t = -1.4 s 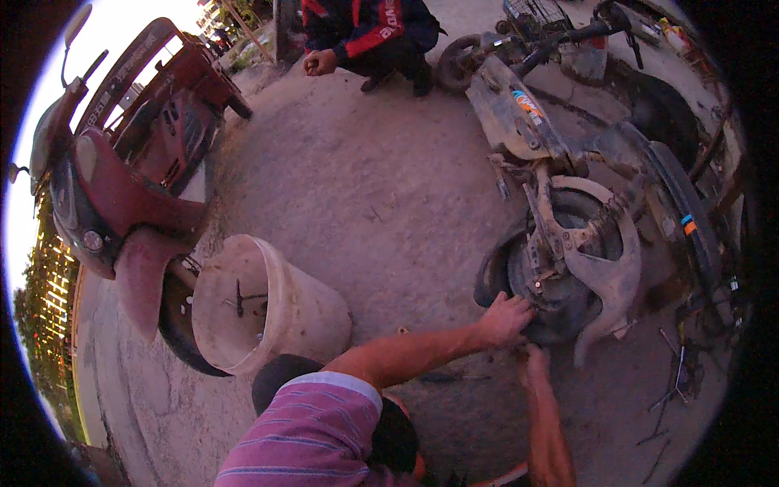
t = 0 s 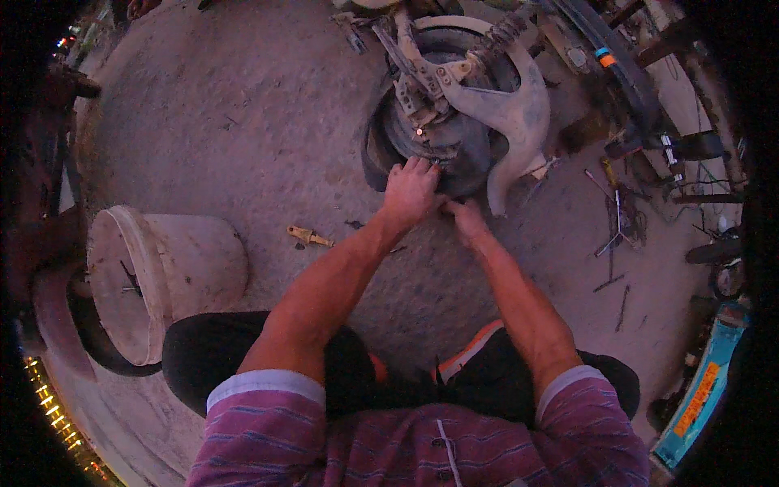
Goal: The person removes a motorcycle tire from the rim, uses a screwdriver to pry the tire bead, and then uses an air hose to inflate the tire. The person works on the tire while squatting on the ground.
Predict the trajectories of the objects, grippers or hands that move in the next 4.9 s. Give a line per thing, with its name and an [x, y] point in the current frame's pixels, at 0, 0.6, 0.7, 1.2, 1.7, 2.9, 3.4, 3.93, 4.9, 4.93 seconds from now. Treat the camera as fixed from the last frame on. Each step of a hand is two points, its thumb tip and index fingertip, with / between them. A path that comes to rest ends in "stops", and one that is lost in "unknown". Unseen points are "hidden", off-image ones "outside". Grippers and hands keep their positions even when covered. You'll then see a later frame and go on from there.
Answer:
yellow-handled screwdriver: [319, 239] [319, 239] [320, 239] [323, 243] [380, 169] hidden hidden hidden [321, 260] [321, 260]
left hand: [440, 201]/[435, 171] [440, 190]/[428, 169] [432, 178]/[416, 164] [312, 241]/[317, 228] [354, 186]/[369, 167] [419, 150]/[418, 148] [399, 155]/[400, 155] [387, 187]/[398, 175] [367, 227]/[377, 200] [376, 213]/[386, 177]
right hand: [442, 201]/[441, 188] [449, 195]/[437, 188] [449, 187]/[437, 179] [450, 180]/[447, 170] [448, 179]/[441, 172] [439, 188]/[434, 181] [442, 193]/[435, 189] [434, 190]/[423, 185] [438, 189]/[434, 179] [438, 189]/[434, 179]

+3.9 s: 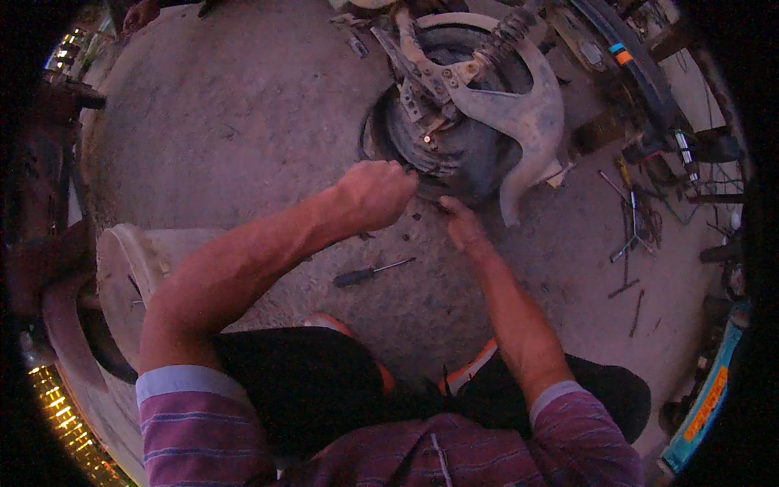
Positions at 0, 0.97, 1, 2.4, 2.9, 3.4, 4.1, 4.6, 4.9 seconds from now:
left hand: [395, 198]/[406, 184] [375, 240]/[385, 210] [382, 226]/[393, 187] [360, 261]/[352, 252] [369, 212]/[382, 177] [412, 204]/[417, 180] [383, 221]/[386, 195] [375, 230]/[374, 206] [375, 221]/[369, 207]
right hand: [445, 197]/[434, 191] [449, 195]/[445, 184] [449, 195]/[445, 184] [409, 268]/[395, 238] outside unknown

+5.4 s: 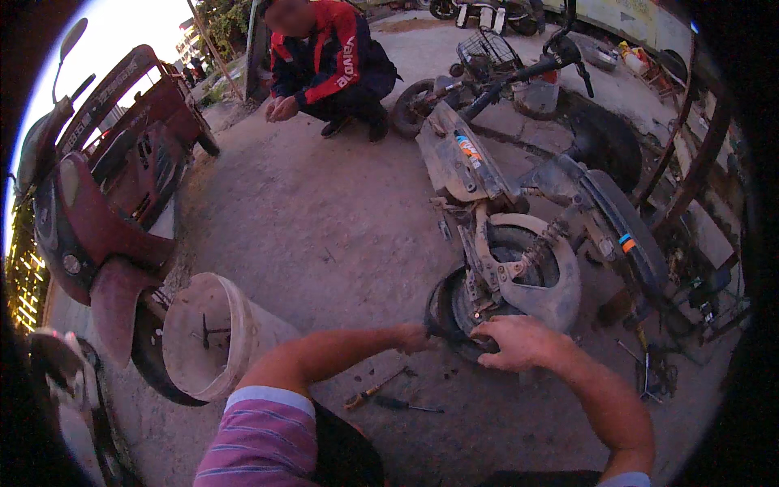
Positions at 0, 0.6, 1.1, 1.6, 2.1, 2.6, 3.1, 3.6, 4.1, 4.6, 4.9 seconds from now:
black rubber inner tube: [438, 319] [449, 312] [457, 315] [458, 317] [458, 319] [468, 320] [467, 324] [471, 326] [470, 322] stops
left hand: [437, 348]/[425, 343] [457, 325]/[450, 323] [456, 325]/[453, 325] [452, 324]/[449, 326] [450, 322]/[445, 326] [464, 343]/[459, 331] [463, 346]/[461, 339] [476, 355]/[471, 337] [473, 340]/[475, 333] stops
right hand: [485, 360]/[478, 332] [463, 400]/[460, 380] [475, 382]/[475, 356] [472, 377]/[468, 351] [463, 371]/[465, 353] [470, 359]/[477, 342] [473, 361]/[479, 345] [487, 369]/[496, 339] [482, 368]/[491, 338] stops

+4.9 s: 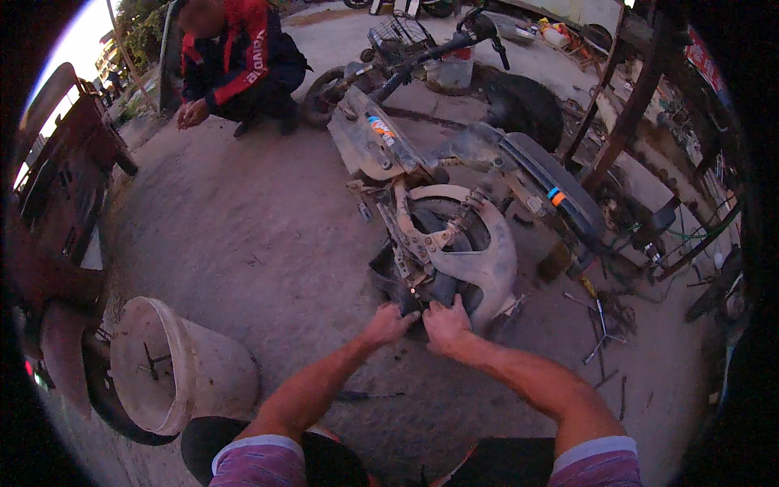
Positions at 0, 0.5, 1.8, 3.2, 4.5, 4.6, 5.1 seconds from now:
black rubber inner tube: [403, 297] [399, 293] [402, 296] [380, 279] [354, 303] [353, 306] [361, 309]
left hand: [413, 319]/[413, 310] [410, 309]/[411, 307] [418, 315]/[417, 307] [392, 286]/[396, 288] [342, 285]/[350, 289] [343, 293]/[352, 294] [362, 303]/[366, 314]

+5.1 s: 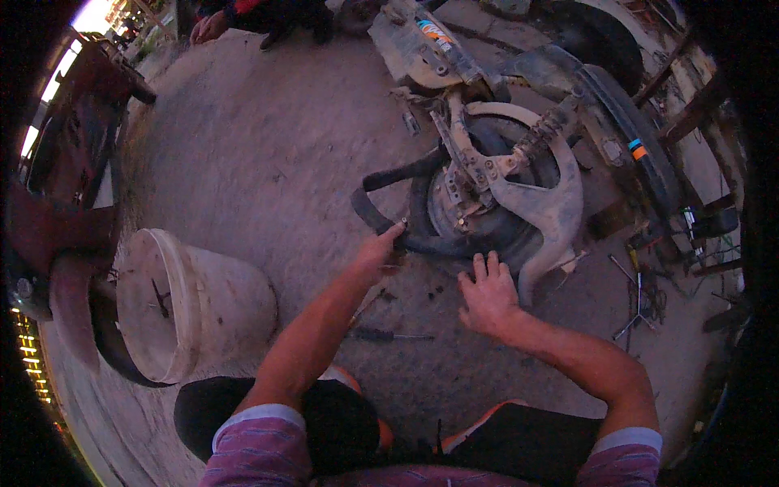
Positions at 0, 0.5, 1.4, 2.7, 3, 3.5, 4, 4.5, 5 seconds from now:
black rubber inner tube: [397, 235] [404, 240] [410, 256] [404, 254] [403, 264] [401, 269] stops
left hand: [398, 228]/[402, 241] [395, 232]/[405, 231] [402, 233]/[412, 241] [371, 281]/[370, 274] [358, 272]/[356, 265] [383, 245]/[379, 235] [414, 257]/[409, 245] [406, 252]/[402, 246] [408, 256]/[402, 246]
right hand: [466, 309]/[466, 272] [451, 312]/[453, 277] [434, 248]/[427, 255] [416, 263]/[415, 267] [409, 264]/[406, 267] [408, 262]/[396, 254] stops

